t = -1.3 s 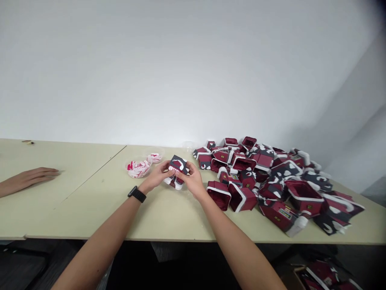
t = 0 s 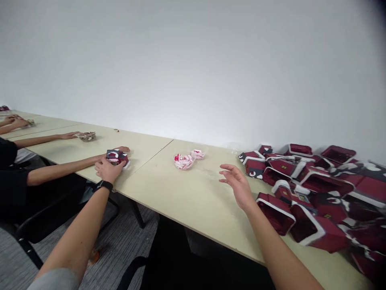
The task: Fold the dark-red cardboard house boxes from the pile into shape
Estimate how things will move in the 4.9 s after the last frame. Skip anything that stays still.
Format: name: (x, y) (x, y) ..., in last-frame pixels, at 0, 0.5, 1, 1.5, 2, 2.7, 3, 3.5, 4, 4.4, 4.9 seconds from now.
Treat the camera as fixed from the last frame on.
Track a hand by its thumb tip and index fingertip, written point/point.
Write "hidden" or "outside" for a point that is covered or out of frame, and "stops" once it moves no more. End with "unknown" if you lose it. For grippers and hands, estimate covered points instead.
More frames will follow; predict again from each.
dark-red cardboard house box: (116, 159) (117, 155) (118, 148) hidden hidden hidden hidden hidden hidden hidden hidden
dark-red cardboard house box: (275, 213) (275, 213) (267, 208) (252, 173) (222, 165) (232, 172) (233, 171) stops
small red-and-white decorative label: hidden hidden hidden hidden hidden hidden hidden hidden (194, 144) (228, 165) (229, 167)
right hand: (223, 171)/(221, 168) (244, 178)/(241, 169) (267, 203)/(261, 198) (259, 169)/(259, 168) (234, 172)/(236, 165) stops

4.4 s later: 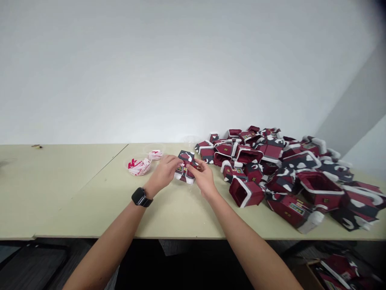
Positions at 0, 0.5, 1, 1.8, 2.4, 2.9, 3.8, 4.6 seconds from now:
dark-red cardboard house box: (186, 167) (185, 169) (183, 169) (183, 175) stops
right hand: (187, 164)/(193, 159) (186, 165)/(191, 161) (184, 166)/(189, 163) (185, 166)/(186, 170) (183, 167)/(187, 165) stops

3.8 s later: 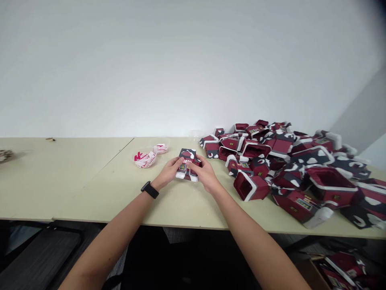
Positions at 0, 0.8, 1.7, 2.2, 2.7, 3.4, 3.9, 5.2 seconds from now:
dark-red cardboard house box: (188, 165) (189, 166) (193, 161) (186, 163) (182, 165) (178, 169) (176, 169) (171, 178)
small red-and-white decorative label: (187, 162) (187, 163) (188, 163) (179, 162) (180, 163) (182, 166) (179, 166) (179, 169)
left hand: (185, 158)/(188, 162) (186, 159)/(189, 162) (180, 154)/(178, 164) (179, 155)/(176, 166) (180, 157)/(175, 167) (181, 159)/(178, 170) (180, 161)/(177, 168) (169, 156)/(169, 166)
right hand: (186, 161)/(189, 156) (187, 162)/(189, 156) (188, 162)/(198, 151) (182, 170)/(189, 155) (184, 169)/(190, 156) (185, 170)/(191, 158) (183, 172)/(188, 158) (201, 157)/(204, 169)

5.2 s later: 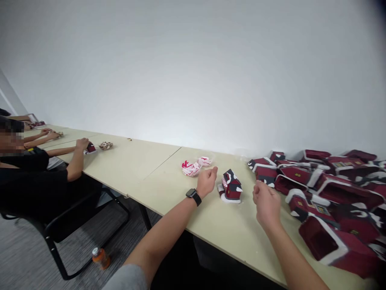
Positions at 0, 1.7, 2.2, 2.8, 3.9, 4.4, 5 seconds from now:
dark-red cardboard house box: (230, 187) (230, 187) (230, 187) (230, 187) (234, 186) (241, 184) (241, 184)
left hand: (216, 168)/(215, 179) (254, 187)/(246, 159) (256, 169)/(255, 149) (229, 165)/(232, 163) (232, 166)/(228, 177) unknown
right hand: (255, 179)/(257, 193) (269, 168)/(258, 163) (277, 157)/(256, 158) (261, 173)/(260, 177) (238, 180)/(238, 177) (254, 171)/(252, 177) (259, 176)/(262, 181)

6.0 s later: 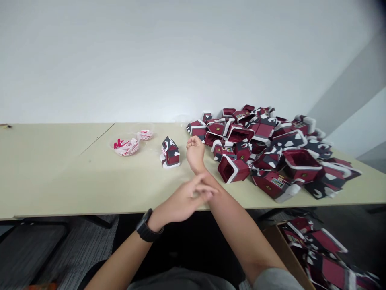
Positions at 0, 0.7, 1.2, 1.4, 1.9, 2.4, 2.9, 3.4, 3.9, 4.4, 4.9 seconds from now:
left hand: (205, 183)/(205, 168) (198, 172)/(192, 150) (196, 167)/(198, 156) (178, 143)/(180, 132) (179, 137)/(181, 129) (173, 139)/(175, 129) (172, 140)/(174, 130) (175, 142)/(177, 137) (177, 147)/(177, 141) (175, 145)/(177, 143) (177, 143)/(178, 142)

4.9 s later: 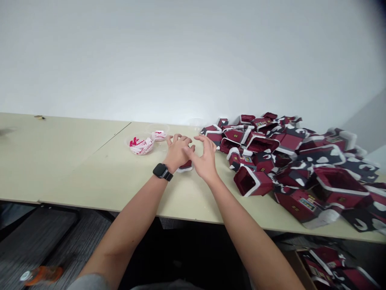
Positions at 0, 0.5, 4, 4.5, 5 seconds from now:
dark-red cardboard house box: (253, 181) (253, 181) (212, 133) (205, 139) (194, 141)
left hand: (193, 146)/(193, 145) (193, 146)/(193, 147) (212, 141)/(212, 124) (203, 160)/(206, 143) (164, 130)/(166, 130)
right hand: (188, 149)/(193, 140) (191, 148)/(193, 143) (189, 151)/(190, 152) (206, 137)/(206, 138) (192, 148)/(198, 134)

